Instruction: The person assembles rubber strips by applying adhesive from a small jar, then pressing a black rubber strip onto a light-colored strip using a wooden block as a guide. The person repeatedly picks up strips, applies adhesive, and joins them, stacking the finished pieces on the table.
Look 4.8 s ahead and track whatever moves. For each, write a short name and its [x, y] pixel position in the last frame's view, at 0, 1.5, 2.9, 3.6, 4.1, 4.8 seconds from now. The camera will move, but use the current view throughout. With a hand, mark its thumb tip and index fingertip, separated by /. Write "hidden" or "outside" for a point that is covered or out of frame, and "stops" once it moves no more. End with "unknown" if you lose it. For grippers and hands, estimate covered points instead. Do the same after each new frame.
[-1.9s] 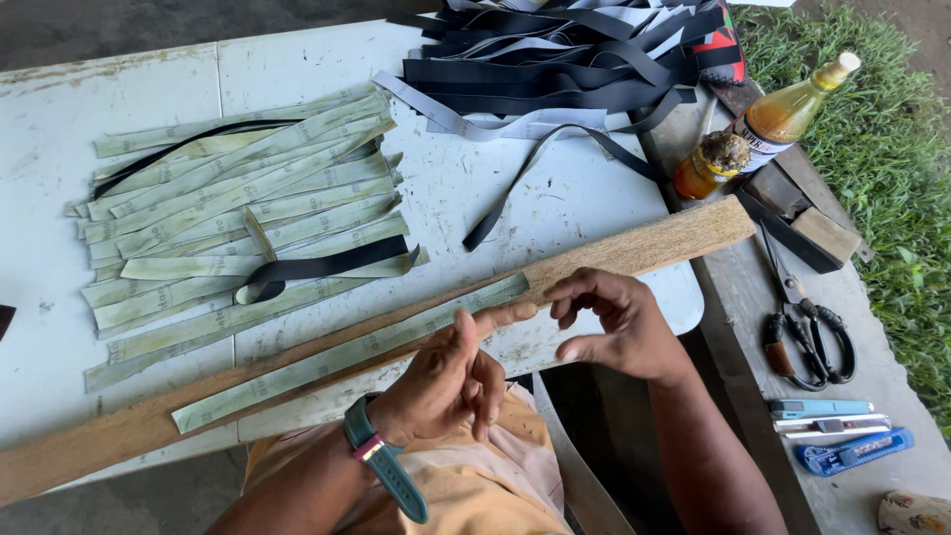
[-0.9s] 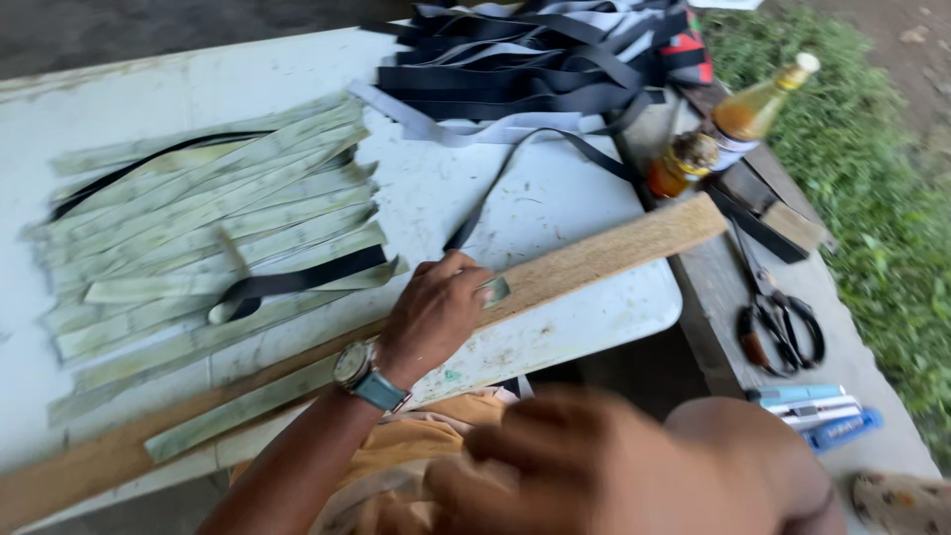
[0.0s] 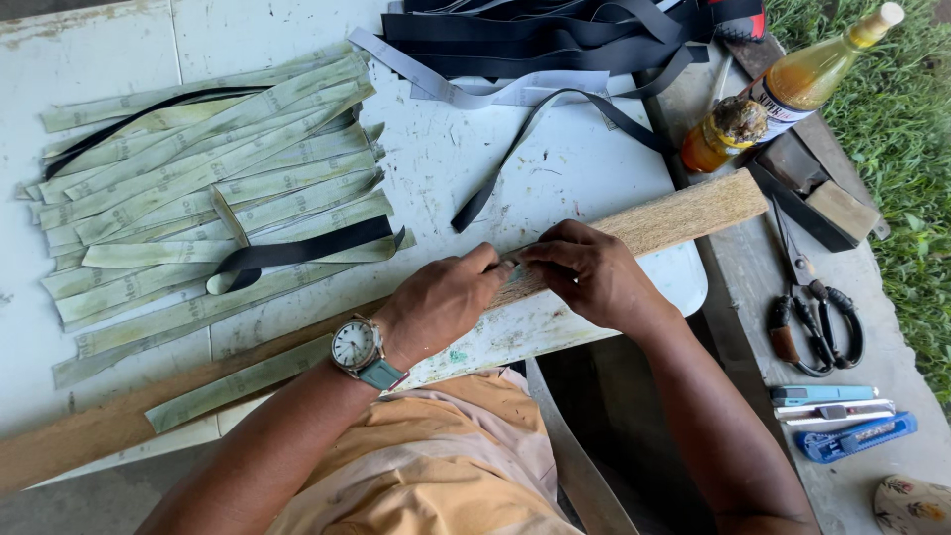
rubber strip, pale green on one side and black on the other: [321, 352] [271, 374] [434, 310] [419, 317] [440, 302] [481, 281]
left hand: [485, 287]/[505, 269] [448, 311]/[451, 304] [409, 332]/[411, 330] [415, 333]/[418, 303] [321, 359]/[316, 335] [459, 297]/[457, 283]
right hand: [541, 275]/[526, 257] [540, 317]/[499, 269] [510, 329]/[454, 292] [583, 255]/[566, 253] [630, 265]/[614, 242] [627, 265]/[608, 243]

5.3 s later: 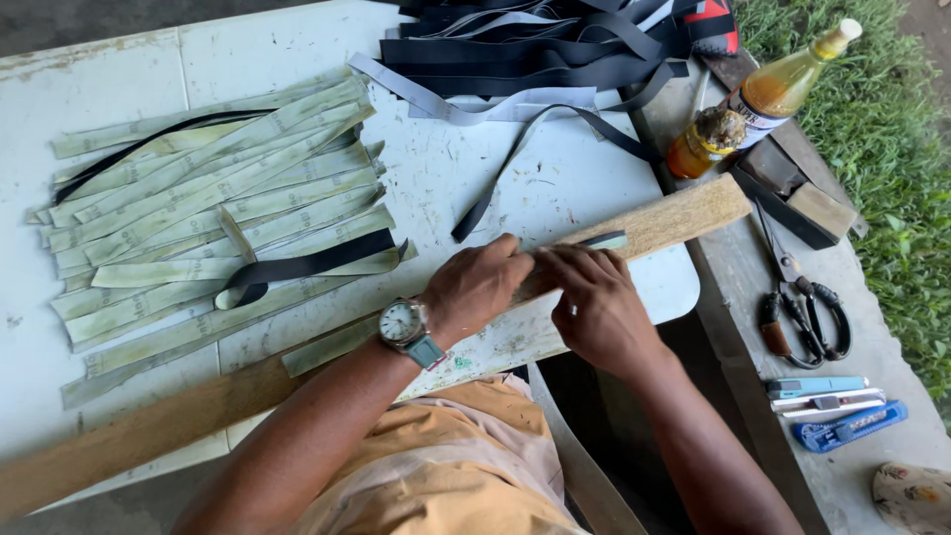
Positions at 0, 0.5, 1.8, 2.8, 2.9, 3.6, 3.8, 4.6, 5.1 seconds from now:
rubber strip, pale green on one side and black on the other: [461, 297] [509, 271] [477, 277] [459, 295] [457, 298] [457, 292] [446, 303] [445, 305] [436, 311]
left hand: [508, 273]/[510, 276] [483, 284]/[485, 285] [458, 307]/[455, 307] [434, 304]/[438, 306] [426, 310]/[429, 312] [429, 318]/[432, 310] [349, 355]/[355, 318] [417, 320]/[413, 325] [388, 334]/[392, 313]
right hand: [573, 297]/[554, 244] [561, 302]/[525, 252] [534, 314]/[488, 265] [518, 321]/[480, 276] [515, 323]/[480, 278] [499, 329]/[459, 282] [497, 335]/[461, 284] [494, 336]/[455, 289] [480, 349]/[445, 297]

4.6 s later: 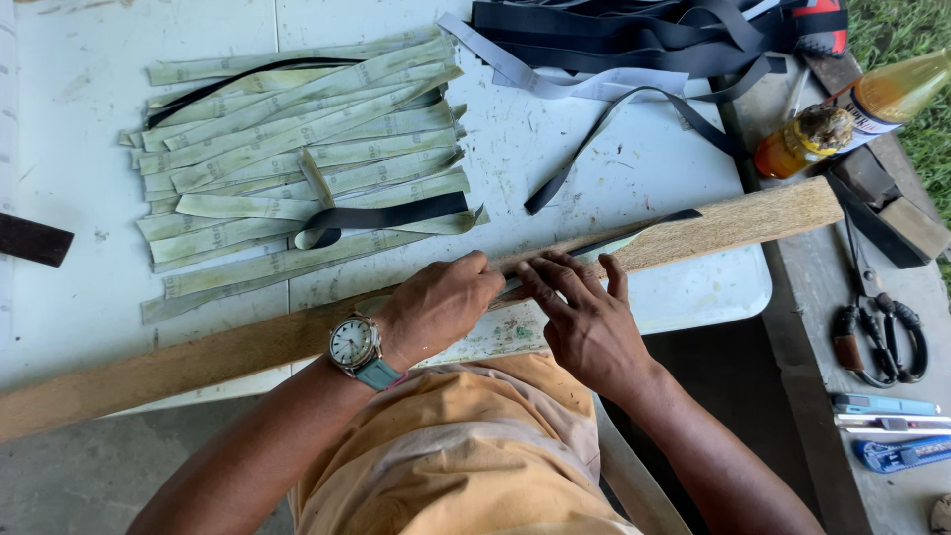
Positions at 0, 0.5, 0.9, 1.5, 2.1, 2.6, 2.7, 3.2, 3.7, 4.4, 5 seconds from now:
rubber strip, pale green on one side and black on the other: [513, 281] [504, 286] [502, 280] [526, 271] [484, 274] [509, 268] [512, 267] [492, 276] [504, 263] [507, 257] [526, 259]
left hand: [483, 293]/[479, 297] [456, 303]/[461, 282] [479, 292]/[486, 274] [450, 313]/[452, 312] [432, 300]/[433, 300] [414, 319]/[423, 312] [411, 323]/[424, 312] [386, 322]/[393, 316] [400, 313]/[402, 288] [413, 300]/[417, 298] [390, 319]/[397, 313]
right hand: [557, 318]/[525, 266] [541, 329]/[515, 272] [540, 328]/[512, 268] [536, 327]/[497, 276] [517, 327]/[485, 272] [501, 332]/[457, 282] [501, 331]/[453, 283] [490, 317]/[454, 269] [476, 334]/[434, 279] [490, 321]/[461, 284] [478, 327]/[431, 282]

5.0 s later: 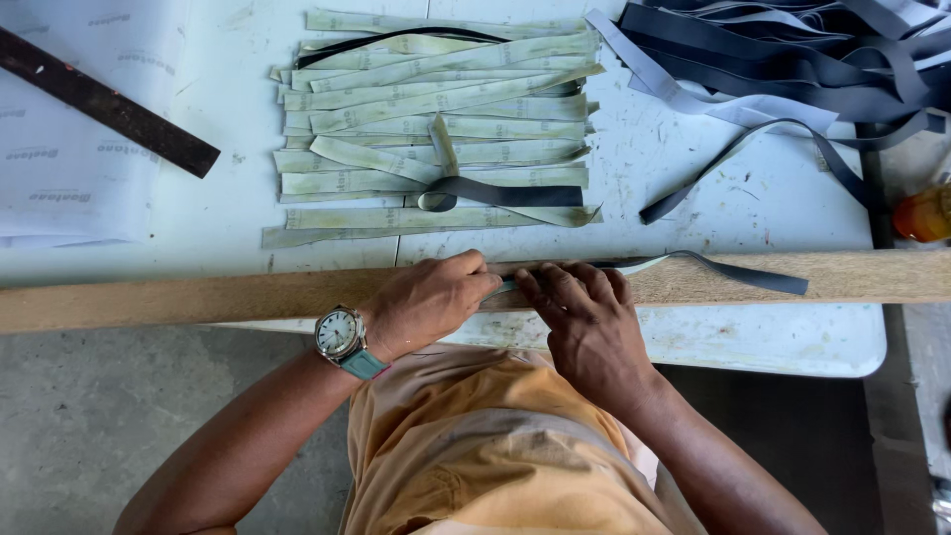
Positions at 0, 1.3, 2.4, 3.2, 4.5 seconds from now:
rubber strip, pale green on one side and black on the other: [624, 266] [595, 259] [594, 253] [571, 286] [704, 232]
left hand: [477, 297]/[483, 293] [439, 314]/[453, 297] [426, 317]/[431, 308] [424, 325]/[425, 313] [263, 193]/[228, 195]
right hand: [561, 323]/[526, 270] [523, 332]/[486, 282] [510, 324]/[462, 286] [577, 311]/[581, 271] [755, 213]/[775, 176]

